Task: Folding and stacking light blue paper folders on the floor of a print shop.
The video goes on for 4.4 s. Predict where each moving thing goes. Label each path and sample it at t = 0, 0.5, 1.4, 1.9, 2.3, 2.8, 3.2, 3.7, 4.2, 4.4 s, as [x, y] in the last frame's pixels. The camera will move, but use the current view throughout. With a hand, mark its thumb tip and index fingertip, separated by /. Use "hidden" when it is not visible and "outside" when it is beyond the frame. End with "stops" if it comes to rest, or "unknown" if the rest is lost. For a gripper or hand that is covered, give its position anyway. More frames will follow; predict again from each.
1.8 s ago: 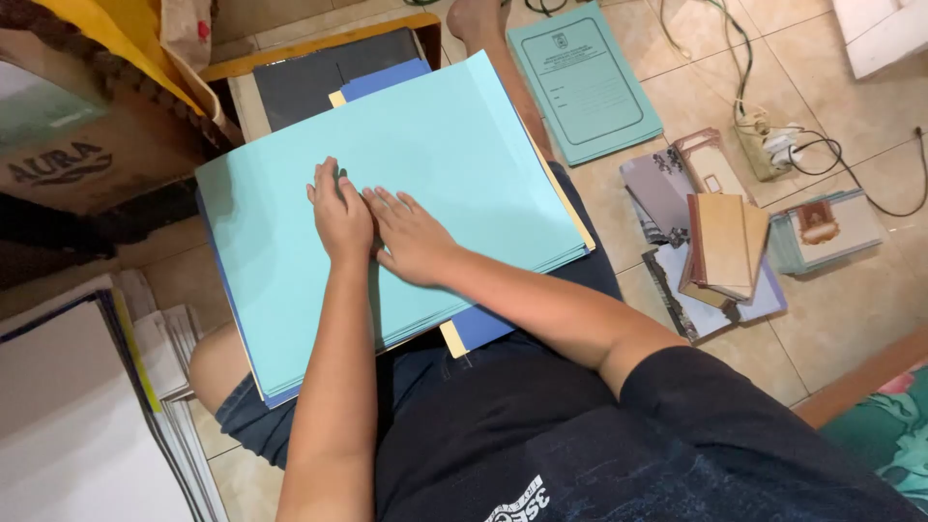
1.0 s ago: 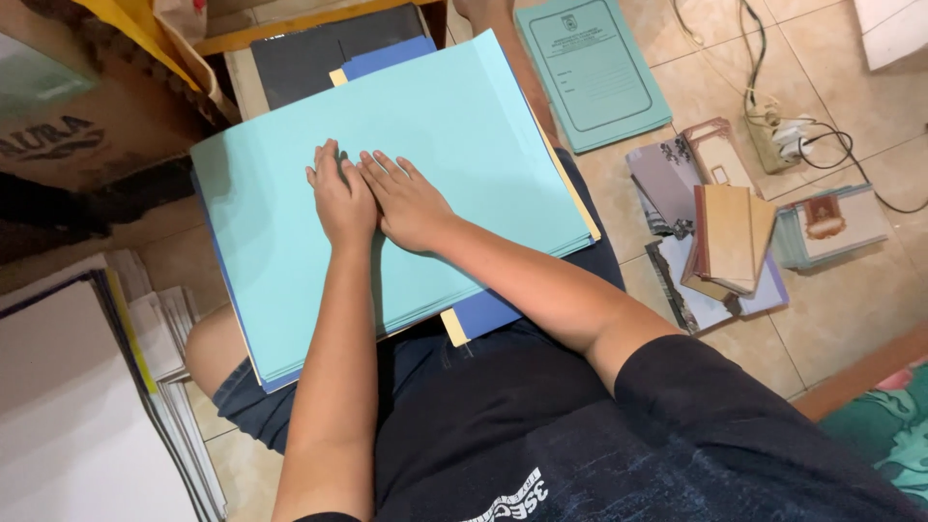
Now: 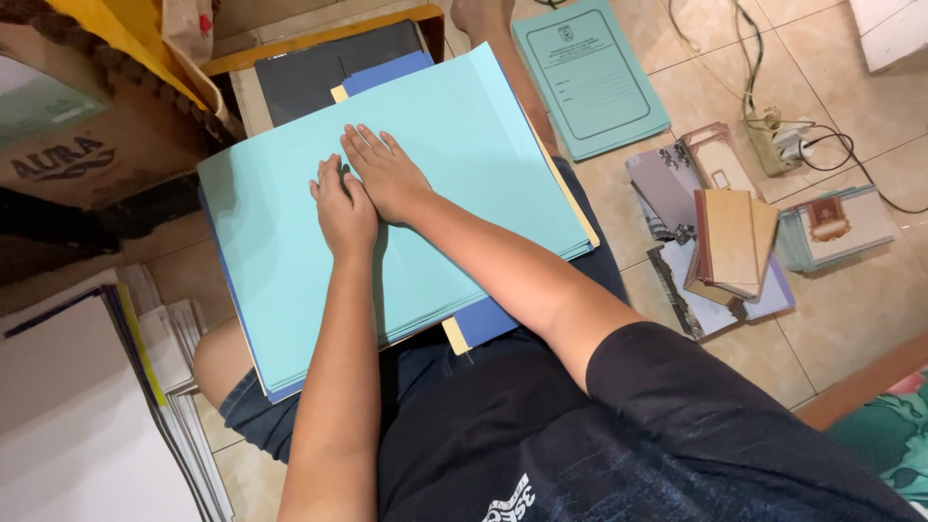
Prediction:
left hand: [347, 177]/[339, 158] [344, 186]/[343, 158] [367, 143]/[342, 120] [373, 183]/[356, 154] [376, 179]/[358, 153] [375, 180]/[356, 152] [371, 179]/[353, 152] [370, 179]/[354, 152] [348, 176]/[327, 149] [345, 174]/[326, 150]
right hand: [352, 179]/[343, 139] [335, 159]/[330, 115] [402, 154]/[396, 120] [433, 169]/[427, 136] [458, 147]/[472, 108] [487, 173]/[498, 134] [493, 218]/[509, 173] [434, 134]/[451, 96] [382, 209]/[359, 172] [354, 184]/[339, 148]

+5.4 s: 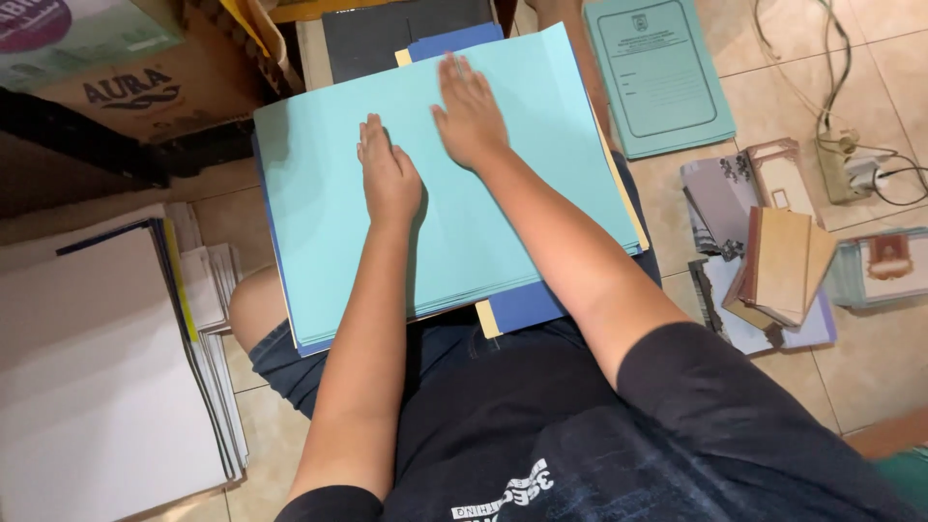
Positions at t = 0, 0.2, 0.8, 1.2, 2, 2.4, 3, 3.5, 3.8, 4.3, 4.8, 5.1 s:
stack of opened light blue folders: [448, 186] [448, 186] [448, 186] [448, 186] [436, 194] [443, 175] [445, 142] [438, 103] [440, 64] outside [465, 31] [475, 20]
left hand: [394, 154]/[376, 120] [446, 178]/[414, 146] [432, 102]/[399, 71] [449, 190]/[430, 153] [296, 229]/[280, 238] [314, 194]/[293, 182] [301, 249]/[322, 246] [358, 184]/[376, 176] [364, 145]/[374, 150] [325, 83]/[334, 79] [350, 102]/[346, 135] [388, 122]/[371, 137]
right hand: [437, 105]/[444, 60] [461, 109]/[469, 67] [467, 109]/[477, 66] [455, 103]/[469, 58] [597, 166]/[621, 144] [604, 168]/[610, 121] [616, 142]/[616, 104] [612, 65]/[617, 49] [627, 52]/[623, 32] [622, 27]/[602, 28] [626, 75]/[611, 87] [612, 82]/[601, 84]

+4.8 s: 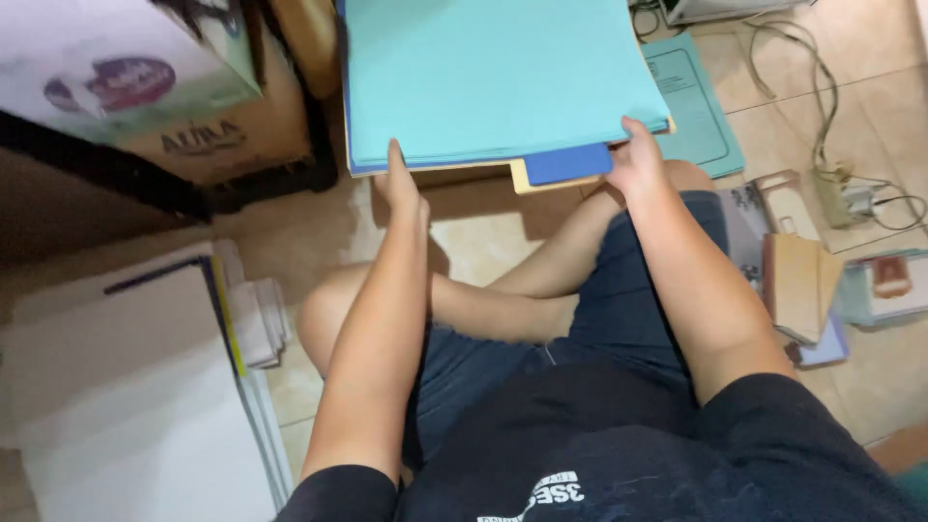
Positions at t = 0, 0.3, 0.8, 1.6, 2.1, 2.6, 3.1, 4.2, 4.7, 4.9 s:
stack of opened light blue folders: [496, 65] [500, 60] [471, 60] [484, 131] [458, 120] [464, 124] [444, 140] stops
light blue printed folder: [687, 104] [687, 104] [687, 104] [687, 104] [687, 104] [687, 104] [687, 104] [687, 104] [665, 81] [669, 78]
left hand: [391, 121]/[379, 152] [419, 141]/[399, 156] [389, 110]/[364, 148] [408, 178]/[395, 217] [389, 178]/[376, 192] [357, 226]/[361, 258] [504, 145]/[499, 121] [491, 143]/[478, 116] stops
right hand: [629, 110]/[615, 121] [616, 115]/[606, 118] [567, 135]/[565, 147] [593, 194]/[588, 197] [602, 181]/[607, 160] [635, 174]/[614, 168] [600, 185]/[620, 160] [602, 145]/[609, 110] [637, 144]/[645, 139] [644, 138]/[651, 139]

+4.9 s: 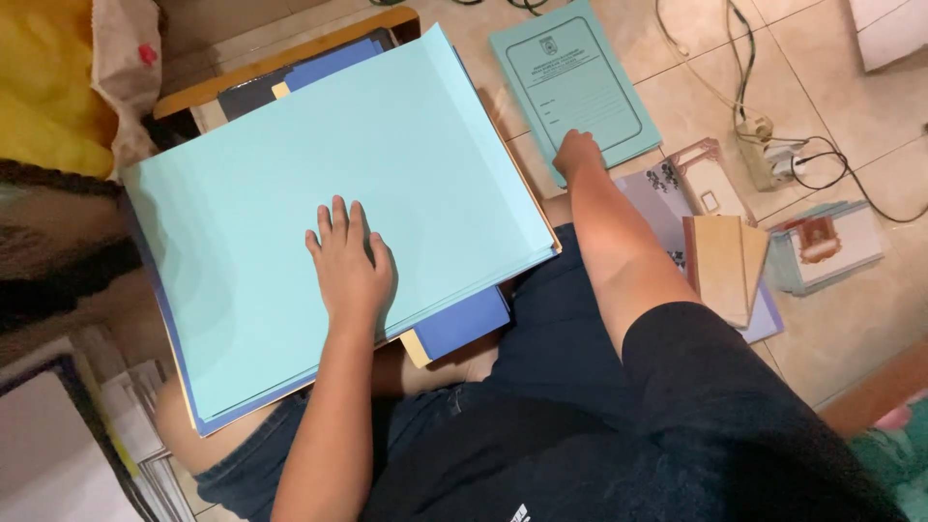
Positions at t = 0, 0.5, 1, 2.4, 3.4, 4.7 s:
light blue printed folder: [574, 90] [577, 91] [579, 88] [366, 193] [358, 212] [311, 235]
left hand: [375, 236]/[357, 207] [377, 239]/[358, 209] [373, 240]/[356, 211] [341, 235]/[325, 218] [330, 238]/[334, 217] [334, 250]/[331, 212]
right hand: [566, 152]/[574, 149] [558, 163]/[571, 147] [567, 150]/[571, 147] [459, 230]/[482, 176] [456, 247]/[466, 208] [489, 224]/[484, 199]

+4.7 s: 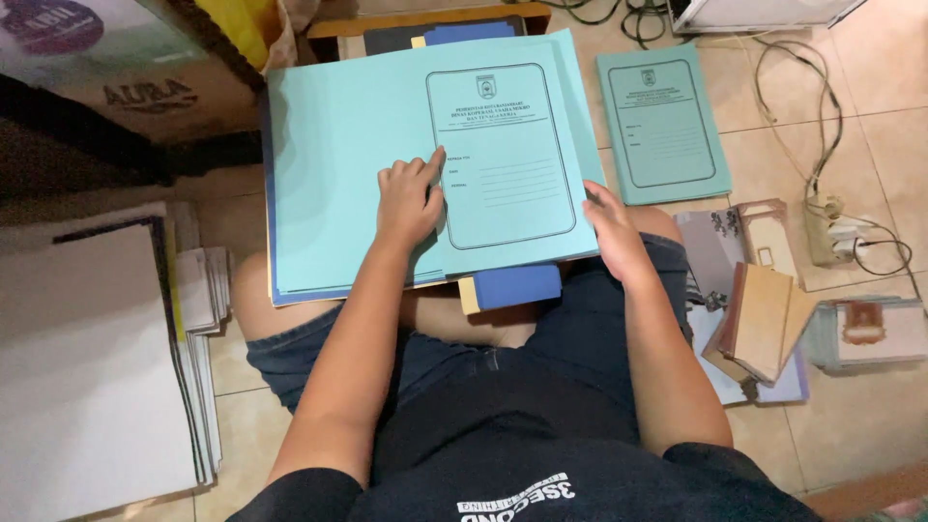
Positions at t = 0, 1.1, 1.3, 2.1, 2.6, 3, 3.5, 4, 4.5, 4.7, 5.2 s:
light blue printed folder: [432, 160] [448, 164] [441, 171] [452, 149] [443, 172] [452, 171] stops
left hand: [436, 186]/[442, 153] [451, 212]/[441, 170] [454, 218]/[443, 175] [438, 203]/[442, 176] [234, 177]/[242, 156] [425, 176]/[421, 139] stops
right hand: [582, 201]/[580, 179] [579, 216]/[588, 186] [578, 211]/[589, 185] [479, 171]/[472, 140] [447, 210]/[438, 170] [450, 206]/[438, 173] [449, 195]/[437, 160] [429, 118]/[422, 81] [460, 233]/[445, 195] [458, 237]/[446, 196] [444, 176]/[436, 140]

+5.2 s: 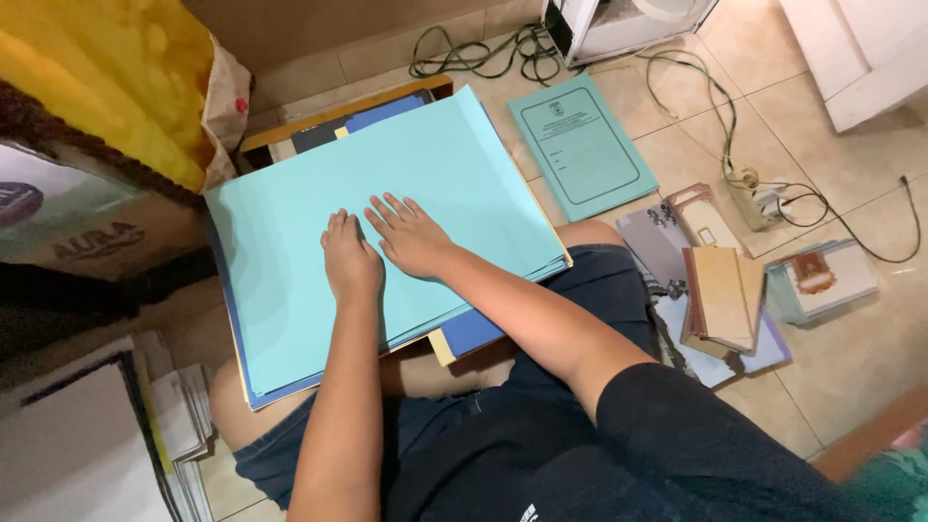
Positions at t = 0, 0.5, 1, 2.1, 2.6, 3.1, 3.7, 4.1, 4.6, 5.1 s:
left hand: [360, 243]/[352, 219] [359, 244]/[350, 219] [379, 231]/[366, 207] [396, 225]/[385, 199] [401, 224]/[389, 198] [405, 224]/[389, 200] [406, 225]/[388, 200] [403, 223]/[383, 199] [412, 225]/[387, 198] [412, 226]/[388, 198]
right hand: [382, 242]/[367, 212] [392, 268]/[377, 236] [415, 235]/[399, 207] [455, 241]/[455, 209] [493, 226]/[512, 197] [486, 236]/[493, 199] [442, 145]/[454, 111] [482, 224]/[494, 185] [439, 133]/[450, 99] [462, 170]/[473, 133]

